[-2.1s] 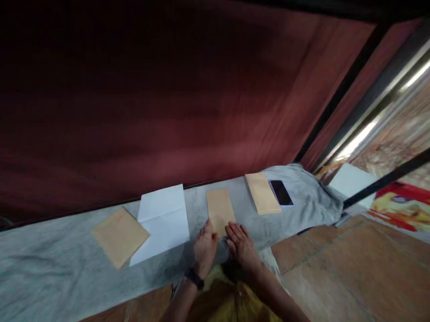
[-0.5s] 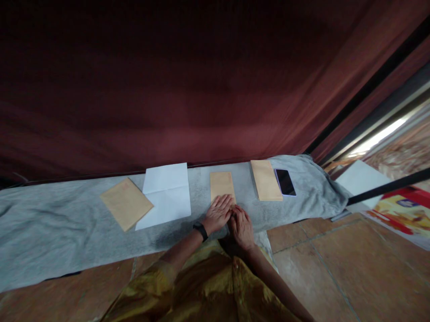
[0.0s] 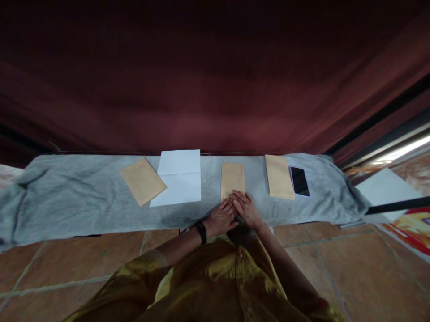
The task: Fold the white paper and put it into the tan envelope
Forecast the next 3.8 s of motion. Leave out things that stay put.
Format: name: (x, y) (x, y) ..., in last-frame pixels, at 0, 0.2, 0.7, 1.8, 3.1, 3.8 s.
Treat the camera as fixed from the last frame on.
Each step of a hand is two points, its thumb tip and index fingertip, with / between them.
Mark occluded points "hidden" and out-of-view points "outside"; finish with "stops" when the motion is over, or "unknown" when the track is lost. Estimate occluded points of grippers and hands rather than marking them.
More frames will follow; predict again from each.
left hand: (238, 224)/(238, 210) (238, 225)/(238, 212) (239, 225)/(242, 208) (234, 220)/(238, 210) (237, 187)/(232, 176) (228, 190)/(222, 178)
right hand: (235, 204)/(230, 197) (229, 196)/(225, 188) (227, 183)/(226, 174) (234, 207)/(235, 194) (234, 210)/(236, 197) (237, 211)/(243, 199)

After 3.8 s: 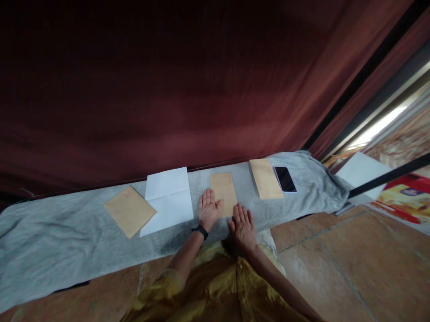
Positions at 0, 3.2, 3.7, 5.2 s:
tan envelope: (224, 194) hidden (266, 178) (265, 178)
white paper sheet: (167, 199) (167, 199) (167, 199) (219, 198)
left hand: (219, 202)/(212, 191) (194, 225)/(193, 215) (184, 224)/(188, 216) (222, 230)/(221, 217)

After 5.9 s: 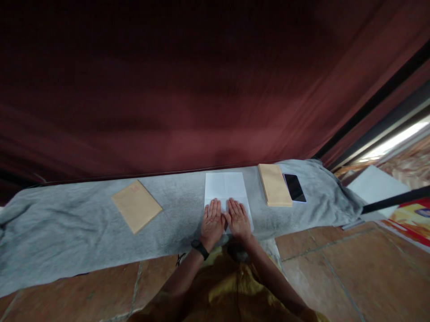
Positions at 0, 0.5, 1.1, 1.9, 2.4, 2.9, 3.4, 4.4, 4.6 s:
left hand: (221, 217)/(220, 203) (216, 217)/(209, 204) (231, 216)/(226, 202) (225, 215)/(222, 201) (216, 211)/(208, 199) (227, 195)/(224, 185) (219, 195)/(220, 185) (229, 185)/(226, 176) (221, 183)/(219, 174)
right hand: (226, 214)/(226, 202) (240, 213)/(245, 201) (246, 216)/(252, 204) (234, 212)/(236, 201) (242, 214)/(246, 202) (242, 214)/(246, 203) (222, 191)/(221, 184) (232, 185)/(233, 176) (231, 185)/(233, 176)

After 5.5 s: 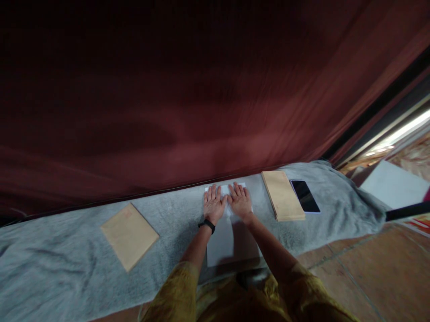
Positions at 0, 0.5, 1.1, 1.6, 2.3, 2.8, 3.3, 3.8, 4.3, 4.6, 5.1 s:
left hand: (225, 197)/(219, 188) (228, 199)/(222, 188) (226, 199)/(221, 188) (209, 204)/(203, 194) (237, 238)/(236, 221) (239, 241)/(236, 224) (239, 242)/(236, 225) (238, 242)/(235, 225) (228, 244)/(217, 227) (223, 247)/(216, 228) (236, 254)/(234, 235)
right hand: (229, 196)/(230, 187) (241, 197)/(244, 187) (232, 213)/(232, 202) (240, 212)/(242, 200) (240, 211)/(242, 200) (226, 207)/(224, 196) (226, 200)/(225, 191) (236, 225)/(234, 212) (250, 236)/(251, 220) (255, 239)/(257, 222) (239, 250)/(237, 233)

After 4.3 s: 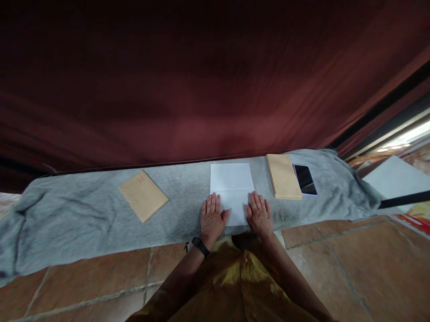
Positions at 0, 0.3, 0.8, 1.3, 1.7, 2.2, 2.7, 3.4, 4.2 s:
left hand: (228, 211)/(219, 197) (223, 212)/(218, 197) (233, 219)/(234, 205) (234, 219)/(233, 205) (225, 217)/(219, 201) (244, 209)/(239, 194) (228, 207)/(220, 194) stops
right hand: (247, 207)/(250, 194) (252, 210)/(255, 196) (236, 217)/(236, 203) (246, 216)/(247, 201) (250, 216)/(253, 202) (250, 215)/(253, 202) (250, 215)/(253, 202) (232, 205)/(232, 194) (243, 206)/(246, 194)

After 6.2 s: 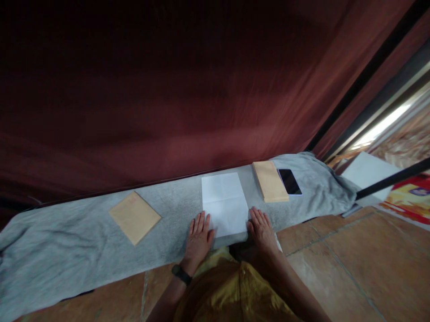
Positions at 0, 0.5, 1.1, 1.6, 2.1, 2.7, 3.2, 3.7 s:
left hand: (213, 231)/(210, 217) (208, 239)/(214, 226) (207, 234)/(213, 232) (203, 209)/(203, 209) (202, 210)/(193, 196) (220, 212)/(224, 200) (211, 204)/(206, 194) (226, 201)/(221, 191)
right hand: (250, 223)/(250, 212) (252, 230)/(249, 217) (257, 230)/(254, 214) (244, 215)/(240, 211) (242, 207)/(241, 205) (217, 202)/(215, 195) (225, 199)/(225, 189) (229, 200)/(231, 189)

